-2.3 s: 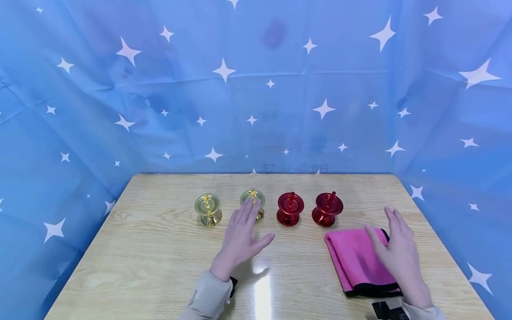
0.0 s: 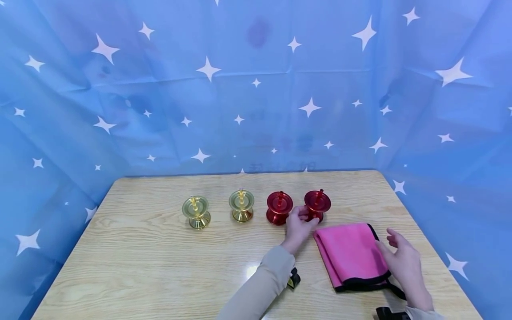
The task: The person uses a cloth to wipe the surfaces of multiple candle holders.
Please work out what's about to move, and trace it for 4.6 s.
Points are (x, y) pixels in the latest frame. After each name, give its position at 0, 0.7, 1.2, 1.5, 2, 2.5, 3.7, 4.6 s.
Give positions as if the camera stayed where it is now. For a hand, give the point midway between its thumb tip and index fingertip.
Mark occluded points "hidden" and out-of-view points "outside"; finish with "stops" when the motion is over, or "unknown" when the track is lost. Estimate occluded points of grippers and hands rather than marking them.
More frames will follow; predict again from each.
red metal candle holder: (316, 204) (316, 204) (317, 204) (317, 204) (319, 207) (319, 207) (313, 197) (280, 201)
pink cloth with black trim: (352, 255) (352, 255) (351, 254) (351, 253) (355, 252) (357, 252) (366, 251) (343, 252)
left hand: (320, 214) (322, 210) (323, 209) (324, 209) (326, 213) (326, 214) (321, 205) (291, 209)
right hand: (390, 237) (378, 242) (378, 247) (377, 242) (377, 239) (384, 233) (398, 229) (372, 224)

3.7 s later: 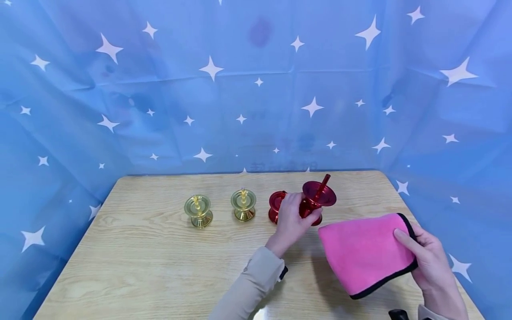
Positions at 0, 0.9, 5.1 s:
red metal candle holder: (315, 197) (283, 200) (275, 224)
pink cloth with black trim: (368, 252) (347, 250) (302, 223)
left hand: (324, 205) (293, 209) (288, 226)
right hand: (401, 230) (375, 224) (312, 212)

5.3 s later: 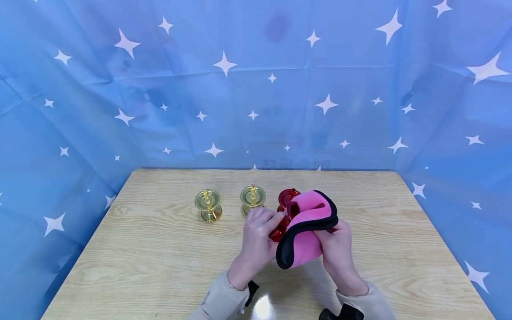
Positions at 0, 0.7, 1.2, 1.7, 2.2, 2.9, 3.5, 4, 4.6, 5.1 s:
red metal candle holder: (285, 222) (288, 224) (284, 223) (284, 221) (283, 224) (283, 224) (288, 229) (283, 224) (289, 233) (294, 241)
pink cloth with black trim: (314, 222) (321, 222) (322, 226) (314, 244) (313, 257) (313, 256) (319, 256) (313, 270) (320, 255) (319, 244)
left hand: (297, 222) (297, 230) (293, 229) (290, 225) (290, 227) (289, 226) (292, 232) (288, 225) (295, 236) (297, 249)

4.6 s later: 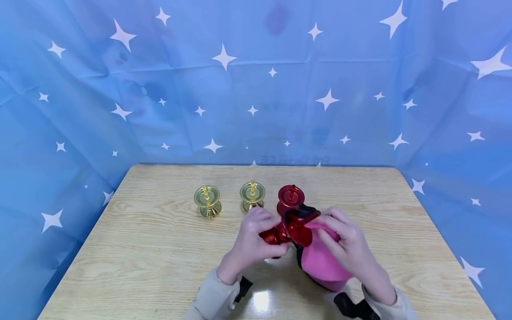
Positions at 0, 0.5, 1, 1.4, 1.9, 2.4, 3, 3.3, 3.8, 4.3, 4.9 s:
red metal candle holder: (290, 230) (294, 239) (283, 216) (289, 212) (300, 212) (304, 209) (299, 196) (294, 196) stops
pink cloth with black trim: (321, 253) (320, 242) (318, 248) (303, 255) (303, 252) (306, 250) (296, 248) (296, 246) (301, 242) (298, 249) (303, 247)
left hand: (295, 234) (297, 247) (292, 226) (294, 219) (298, 220) (293, 220) (292, 210) (286, 208) stops
right hand: (319, 227) (318, 228) (332, 225) (314, 223) (320, 219) (326, 218) (314, 224) (309, 224) (311, 221) (306, 227) (309, 222)

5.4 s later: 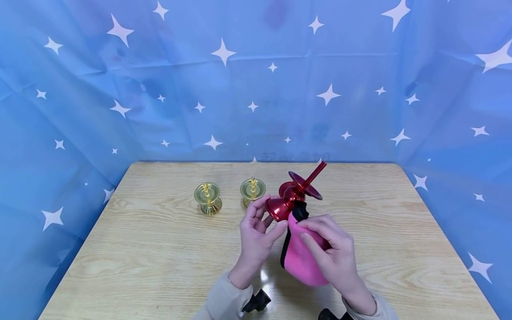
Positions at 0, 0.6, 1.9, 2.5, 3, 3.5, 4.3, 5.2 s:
red metal candle holder: (296, 195) (309, 214) (295, 197) (297, 196) (301, 199) (286, 209) (288, 206) (301, 188)
pink cloth with black trim: (302, 250) (311, 246) (304, 248) (300, 246) (304, 247) (303, 249) (302, 248) (370, 237)
left hand: (285, 208) (295, 223) (286, 212) (289, 212) (297, 214) (300, 210) (299, 213) (311, 196)
right hand: (306, 229) (315, 214) (315, 220) (315, 214) (322, 217) (320, 217) (322, 217) (408, 215)

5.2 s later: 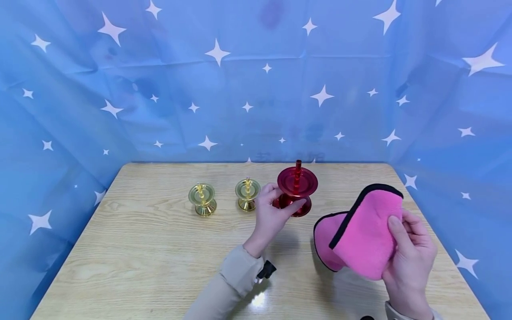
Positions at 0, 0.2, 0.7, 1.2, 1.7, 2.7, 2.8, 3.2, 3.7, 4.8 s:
red metal candle holder: (296, 188) (302, 187) (320, 187) (328, 193) (329, 197) (329, 200) stops
pink cloth with black trim: (364, 235) (372, 235) (386, 241) (392, 244) (390, 246) (390, 247) (389, 247) (387, 247) (382, 245) (372, 242)
left hand: (307, 196) (313, 193) (329, 193) (335, 198) (336, 202) (336, 207) (335, 209) (332, 209) (311, 219) (290, 200)
right hand: (400, 213) (411, 215) (428, 221) (435, 225) (433, 227) (433, 230) unknown

